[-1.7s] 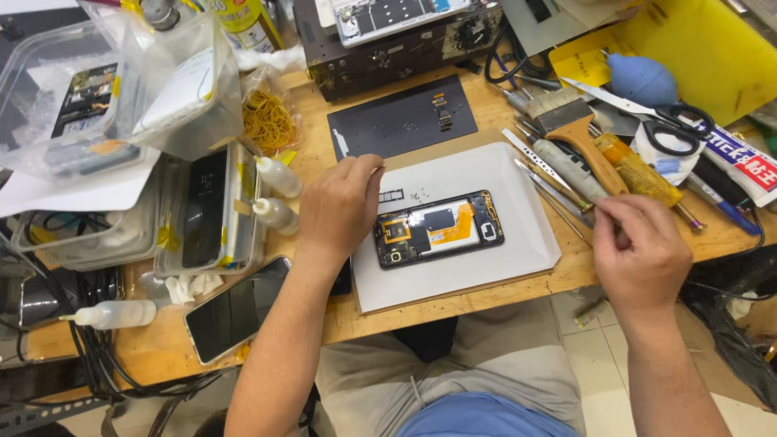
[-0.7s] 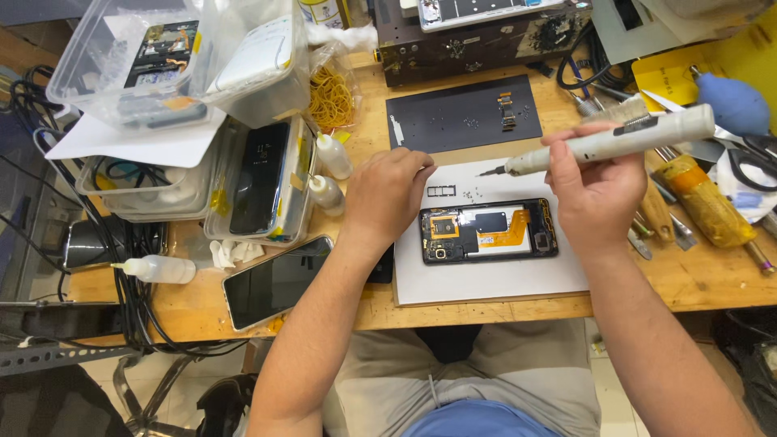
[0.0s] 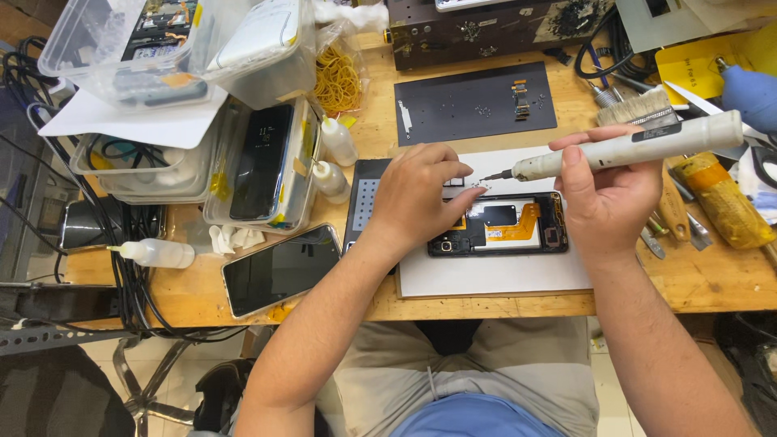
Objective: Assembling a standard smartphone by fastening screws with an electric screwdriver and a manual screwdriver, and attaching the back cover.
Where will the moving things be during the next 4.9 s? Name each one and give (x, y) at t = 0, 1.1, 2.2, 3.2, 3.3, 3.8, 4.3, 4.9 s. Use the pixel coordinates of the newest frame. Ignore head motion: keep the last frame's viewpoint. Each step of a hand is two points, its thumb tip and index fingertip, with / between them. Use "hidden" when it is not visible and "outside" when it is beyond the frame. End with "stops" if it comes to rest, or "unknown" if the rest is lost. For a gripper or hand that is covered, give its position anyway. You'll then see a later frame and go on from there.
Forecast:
grey electric screwdriver: (625, 149) (691, 137) (628, 134) (626, 145) (652, 127) (610, 144) (615, 147) (632, 150)
left hand: (482, 190)/(468, 177) (519, 242)/(507, 159) (499, 194)/(484, 160) (424, 129)/(434, 132) (428, 130)/(438, 138) (459, 161)/(433, 189) (467, 179)/(462, 187) (480, 194)/(480, 191)
right hand: (572, 147)/(598, 140) (588, 172)/(594, 156) (569, 187)/(579, 171) (573, 192)/(574, 185) (581, 164)/(579, 151) (549, 159)/(546, 146) (551, 163)/(549, 148) (561, 165)/(557, 147)

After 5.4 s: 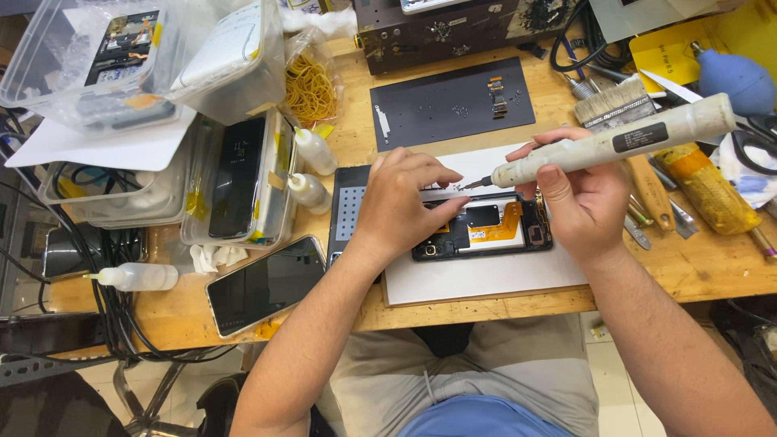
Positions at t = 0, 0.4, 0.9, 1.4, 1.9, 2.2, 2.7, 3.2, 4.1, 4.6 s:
grey electric screwdriver: (613, 144) (612, 146) (614, 148) (599, 158) (678, 200) (677, 204) (670, 210) (647, 221) (637, 203) (612, 144)
left hand: (469, 199)/(460, 182) (467, 194)/(456, 196) (466, 195)/(456, 195) (464, 194)/(455, 198) (486, 259)/(471, 184) (477, 275)/(468, 196) (473, 272)/(468, 196) (471, 271)/(467, 197) (472, 271)/(465, 201) (432, 189)/(446, 173)
right hand: (544, 165)/(540, 146) (544, 167)/(539, 148) (548, 170)/(543, 149) (520, 187)/(514, 160) (589, 229)/(591, 213) (600, 234)/(603, 218) (595, 237)/(588, 238) (574, 250)/(581, 242) (572, 241)/(578, 228) (543, 161)/(548, 145)

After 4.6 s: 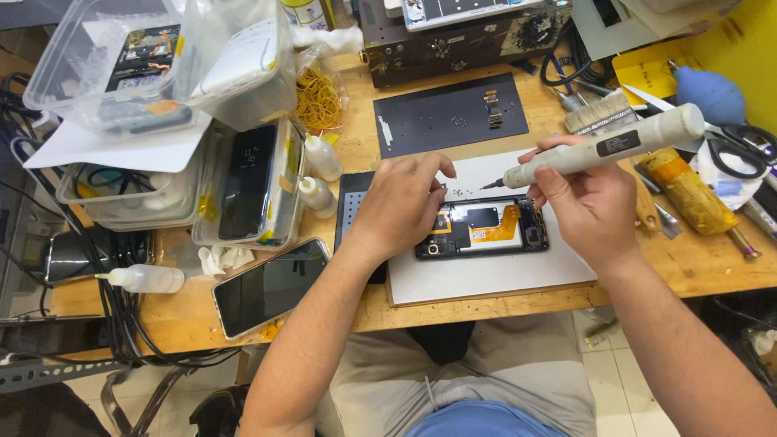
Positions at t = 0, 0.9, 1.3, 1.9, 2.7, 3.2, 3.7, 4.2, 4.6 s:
grey electric screwdriver: (602, 149) (602, 144) (608, 147) (595, 158) (629, 158) (640, 163) (641, 158) (549, 168) (520, 169)
left hand: (435, 194)/(448, 178) (464, 207)/(463, 194) (472, 202)/(461, 203) (466, 199)/(458, 199) (471, 198)/(460, 199) (476, 198)/(463, 196) (474, 196)/(466, 198) (384, 129)/(402, 133) (393, 140)/(393, 156)
right hand: (540, 165)/(543, 151) (545, 163)/(542, 151) (547, 165)/(543, 152) (518, 181)/(518, 161) (548, 181)/(548, 153) (551, 188)/(549, 157) (557, 184)/(553, 154) (488, 207)/(491, 190) (470, 208)/(475, 194)

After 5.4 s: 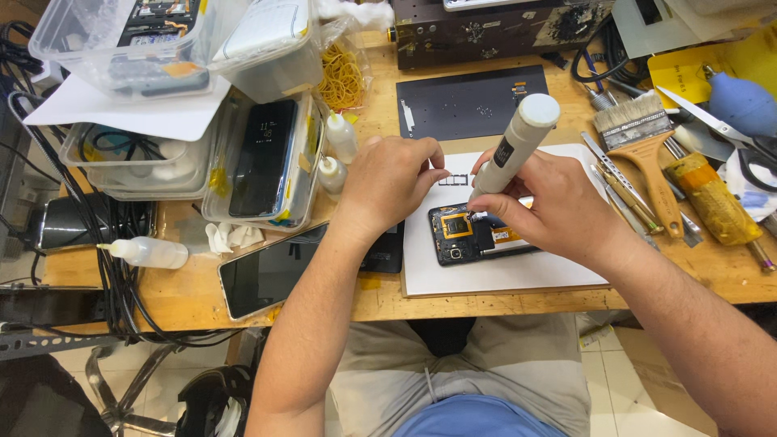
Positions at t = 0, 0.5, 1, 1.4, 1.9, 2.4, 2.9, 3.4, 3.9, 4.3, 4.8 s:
grey electric screwdriver: (510, 154) (614, 139) (611, 145) (636, 146) (665, 147) (673, 157) (666, 160) (663, 164) (651, 175) (640, 168) (690, 154)
left hand: (446, 172)/(435, 167) (448, 169)/(451, 168) (453, 168)/(451, 174) (480, 193)/(482, 180) (491, 185)/(485, 188) (494, 188)/(488, 191) (495, 189)/(488, 191) (493, 188)/(488, 192) (487, 182)/(485, 188) (501, 196)/(507, 161) (480, 156)/(475, 140)
right hand: (473, 206)/(485, 178) (549, 162)/(548, 140) (552, 161)/(550, 150) (566, 164)/(560, 152) (585, 167)/(579, 145) (580, 177)/(577, 153) (575, 180)/(570, 156) (584, 182)/(583, 152) (554, 192)/(551, 160) (552, 192)/(547, 162) (616, 182)/(623, 163)

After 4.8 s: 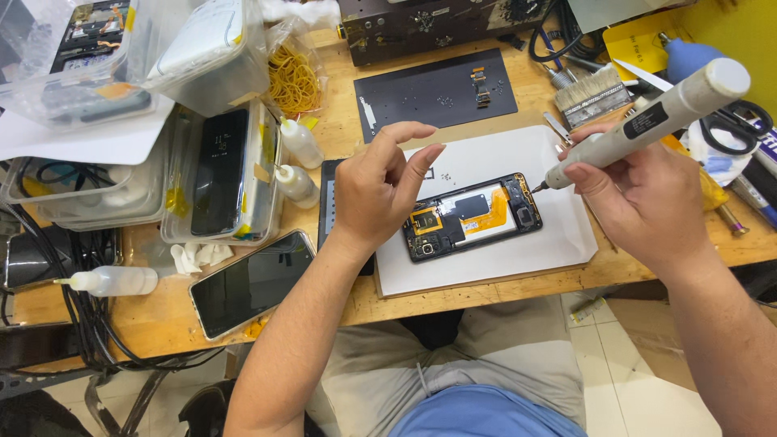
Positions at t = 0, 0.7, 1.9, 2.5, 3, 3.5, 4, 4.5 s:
grey electric screwdriver: (641, 127) (619, 123) (567, 146) (593, 129) (596, 135) (635, 106) (660, 92) (639, 124)
left hand: (434, 150)/(428, 134) (422, 139)/(421, 130) (419, 179)/(444, 171) (451, 191)/(456, 176) (454, 187)/(449, 187) (459, 198)/(455, 149) (453, 181)/(456, 181) (468, 202)/(465, 195)
right hand: (572, 163)/(579, 143) (554, 166)/(564, 150) (502, 168)/(503, 148) (525, 150)/(524, 136) (520, 163)/(520, 142) (562, 127)/(561, 116) (597, 109)/(597, 107) (573, 159)/(575, 154)

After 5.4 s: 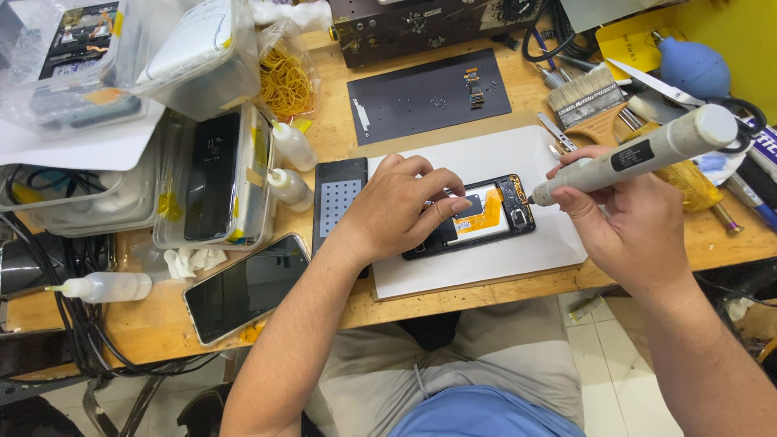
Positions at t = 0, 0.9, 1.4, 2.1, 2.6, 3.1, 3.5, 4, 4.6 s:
grey electric screwdriver: (629, 160) (601, 147) (607, 148) (569, 139) (558, 135) (588, 125) (586, 129) (636, 139) (631, 149)
left hand: (463, 203)/(459, 198) (460, 199)/(452, 200) (457, 197)/(451, 202) (434, 169)/(432, 173) (434, 161)/(428, 166) (445, 192)/(441, 173) (448, 188)/(441, 190) (451, 185)/(454, 190) (458, 199)/(450, 206)
right hand: (557, 186)/(566, 166) (536, 189)/(548, 167) (541, 189)/(549, 168) (505, 159)/(506, 146) (496, 158)/(500, 139) (524, 142)/(522, 133) (513, 154)/(512, 141) (560, 177)/(562, 157) (565, 185)/(570, 164)

